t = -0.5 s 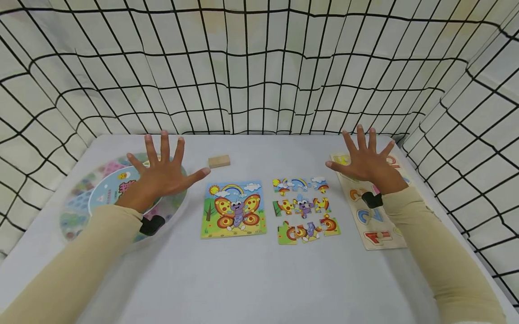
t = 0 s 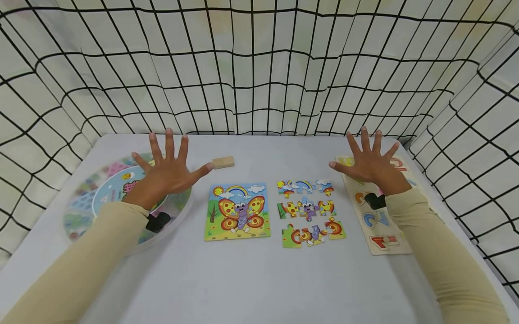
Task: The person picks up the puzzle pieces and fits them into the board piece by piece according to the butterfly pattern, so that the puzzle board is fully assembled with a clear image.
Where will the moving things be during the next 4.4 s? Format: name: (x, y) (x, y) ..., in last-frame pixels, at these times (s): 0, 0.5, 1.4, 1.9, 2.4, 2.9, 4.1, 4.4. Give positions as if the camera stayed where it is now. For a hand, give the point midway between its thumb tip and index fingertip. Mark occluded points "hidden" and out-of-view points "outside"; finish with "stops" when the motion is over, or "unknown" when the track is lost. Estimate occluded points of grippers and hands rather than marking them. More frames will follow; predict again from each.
left hand: (188, 151) (187, 154) (207, 198) (211, 217) (211, 221) stops
right hand: (330, 149) (327, 148) (305, 170) (299, 187) (288, 211) (283, 224) (279, 232) (277, 229)

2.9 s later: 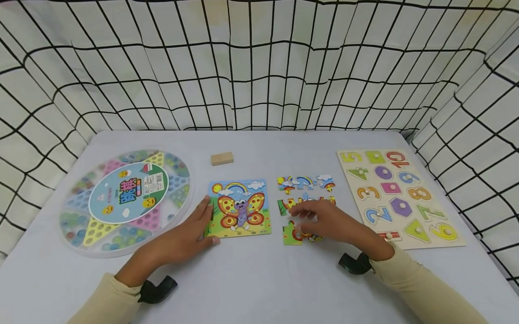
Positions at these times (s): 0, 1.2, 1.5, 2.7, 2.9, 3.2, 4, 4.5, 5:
green corner puzzle piece with part of a left wing: (291, 236) (292, 236) (291, 233) (239, 221) (234, 221) (223, 220) (223, 219) (219, 222) (219, 223)
right hand: (283, 221) (279, 230) (277, 227) (231, 210) (227, 207) (220, 207) (215, 203) (211, 211) (210, 210)

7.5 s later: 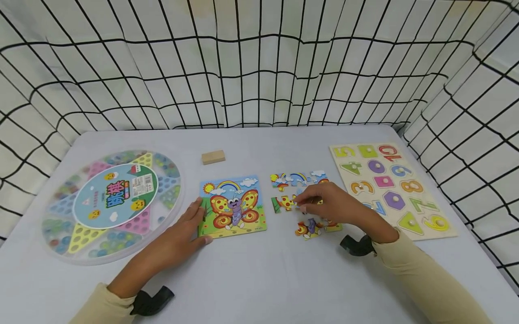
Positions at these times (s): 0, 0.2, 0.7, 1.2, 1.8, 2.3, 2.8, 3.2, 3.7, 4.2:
puzzle piece with purple lower butterfly body: (309, 229) (309, 229) (309, 229) (309, 229) (310, 234) (311, 233) (309, 230) (302, 232) (282, 230) (266, 228)
right hand: (288, 206) (291, 207) (296, 215) (295, 220) (294, 230) (296, 232) (296, 228) (288, 227) (269, 226) (254, 225)

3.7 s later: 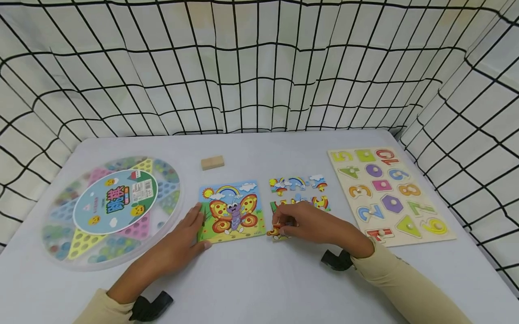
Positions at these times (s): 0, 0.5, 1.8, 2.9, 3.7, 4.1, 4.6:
puzzle piece with purple lower butterfly body: (279, 230) (262, 229) (233, 224) stops
right hand: (268, 230) (252, 228) (223, 220) (220, 221) stops

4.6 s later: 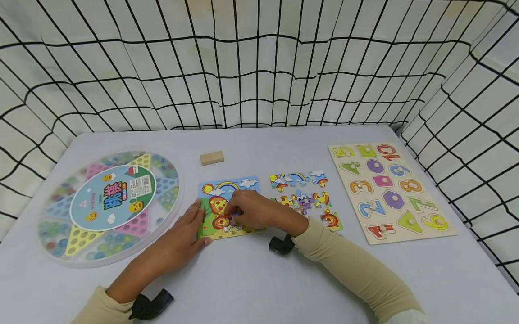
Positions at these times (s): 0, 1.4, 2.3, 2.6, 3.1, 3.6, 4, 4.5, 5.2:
right hand: (219, 219) (246, 206) (276, 205) (287, 205) (309, 209) (320, 214) (321, 216) (320, 220) (320, 213)

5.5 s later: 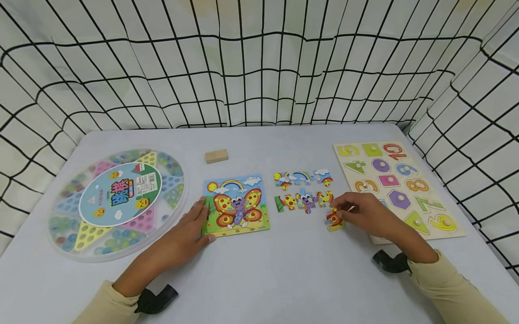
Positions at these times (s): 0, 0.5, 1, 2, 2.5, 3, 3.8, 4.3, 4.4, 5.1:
corner puzzle piece with orange right wing: (336, 219) (323, 216) (300, 216) (271, 213) (258, 213) (256, 213) (254, 216) stops
right hand: (323, 211) (311, 207) (288, 205) (260, 205) (249, 205) (247, 205) (241, 208) (239, 212) stops

